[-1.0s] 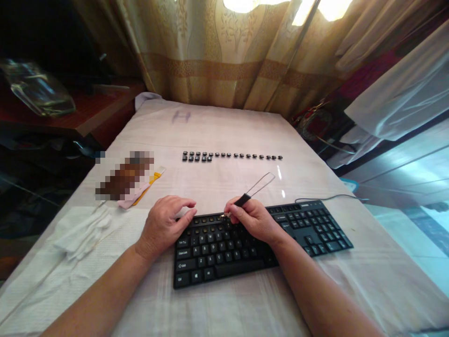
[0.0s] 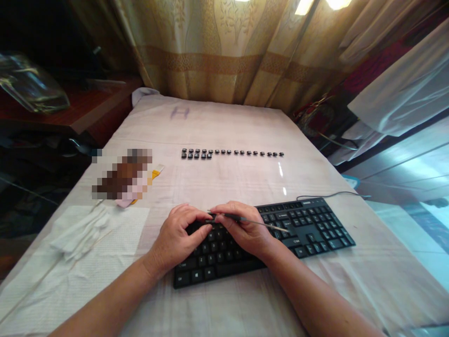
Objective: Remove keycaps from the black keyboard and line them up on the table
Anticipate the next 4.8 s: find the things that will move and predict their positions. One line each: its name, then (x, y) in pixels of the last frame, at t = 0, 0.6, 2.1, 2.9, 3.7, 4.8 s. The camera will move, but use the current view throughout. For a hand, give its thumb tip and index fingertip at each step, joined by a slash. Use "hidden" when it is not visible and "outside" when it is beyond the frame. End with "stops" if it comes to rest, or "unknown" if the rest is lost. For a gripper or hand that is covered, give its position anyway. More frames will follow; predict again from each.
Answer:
wire keycap puller with black handle: (234, 217) (240, 222) (254, 211) stops
black keycap: (210, 219) (200, 208) (204, 217) (217, 158) stops
left hand: (210, 224)/(211, 221) (200, 214)/(200, 206) (203, 221)/(203, 215) (199, 216)/(201, 213) (199, 216)/(201, 214) unknown
right hand: (219, 218)/(212, 214) (242, 208)/(232, 208) (209, 220)/(203, 218) (219, 161)/(218, 158) (218, 159)/(215, 155) (287, 177)/(286, 177)

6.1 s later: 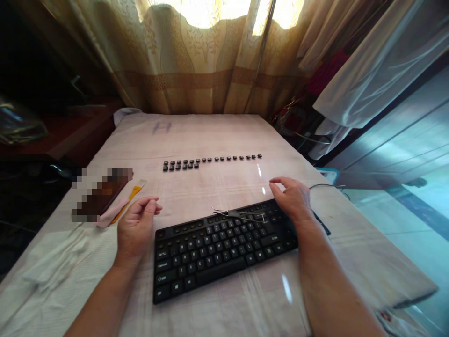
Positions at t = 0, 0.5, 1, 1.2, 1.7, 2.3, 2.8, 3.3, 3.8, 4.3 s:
wire keycap puller with black handle: (236, 215) (236, 215) (236, 215) (232, 218) (231, 216) (237, 208) (248, 193) (227, 203) (211, 205) (208, 210)
left hand: (154, 202)/(156, 199) (167, 206)/(169, 204) (160, 202)/(163, 200) (161, 203)/(164, 201) (164, 203)/(166, 202) stops
right hand: (272, 184)/(271, 184) (273, 189)/(274, 188) (265, 190)/(266, 188) (230, 207)/(231, 205) (221, 218)/(220, 216) (234, 200)/(230, 202) (238, 193)/(233, 201) (215, 210)/(216, 209) (202, 214)/(203, 215) (201, 221)/(201, 223)

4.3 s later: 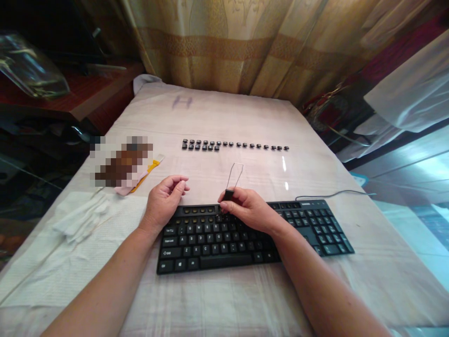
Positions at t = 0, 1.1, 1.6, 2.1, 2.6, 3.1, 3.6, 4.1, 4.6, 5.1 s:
wire keycap puller with black handle: (228, 196) (228, 203) (230, 202) (236, 197) (242, 190) (237, 197) (235, 200) (238, 209) (242, 214) (242, 214)
black keycap: (224, 218) (224, 218) (223, 219) (224, 218) (225, 208) (216, 209) (213, 206) (209, 203) (208, 203) (213, 204)
left hand: (184, 184)/(187, 181) (186, 183)/(188, 181) (185, 184)/(187, 182) (186, 184)/(188, 182) (194, 193)/(194, 188) (218, 216)/(215, 209) (212, 211)/(212, 205) (209, 208)/(210, 201) (208, 207)/(210, 200) (208, 209)/(215, 200)
right hand: (221, 205)/(220, 208) (220, 212)/(219, 216) (219, 210)/(222, 217) (226, 205)/(224, 212) (232, 196)/(228, 202) (226, 203)/(220, 207) (225, 204)/(216, 205) (239, 204)/(225, 198) (244, 198)/(231, 199) (216, 209)/(211, 201)

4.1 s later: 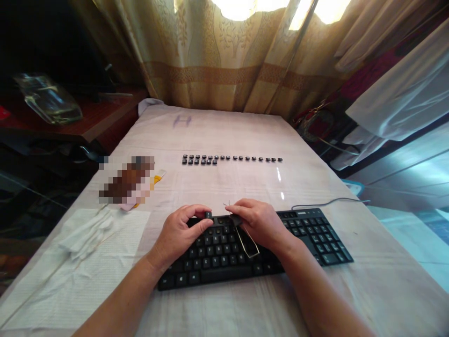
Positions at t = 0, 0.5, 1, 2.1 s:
black keycap: (208, 215) (207, 215) (212, 216) (220, 163)
left hand: (209, 220)/(209, 213) (208, 219)/(209, 213) (208, 221)/(214, 212) (178, 198)/(182, 193)
right hand: (237, 215)/(224, 210) (241, 210)/(229, 211) (215, 221)/(210, 213) (222, 164)/(221, 162)

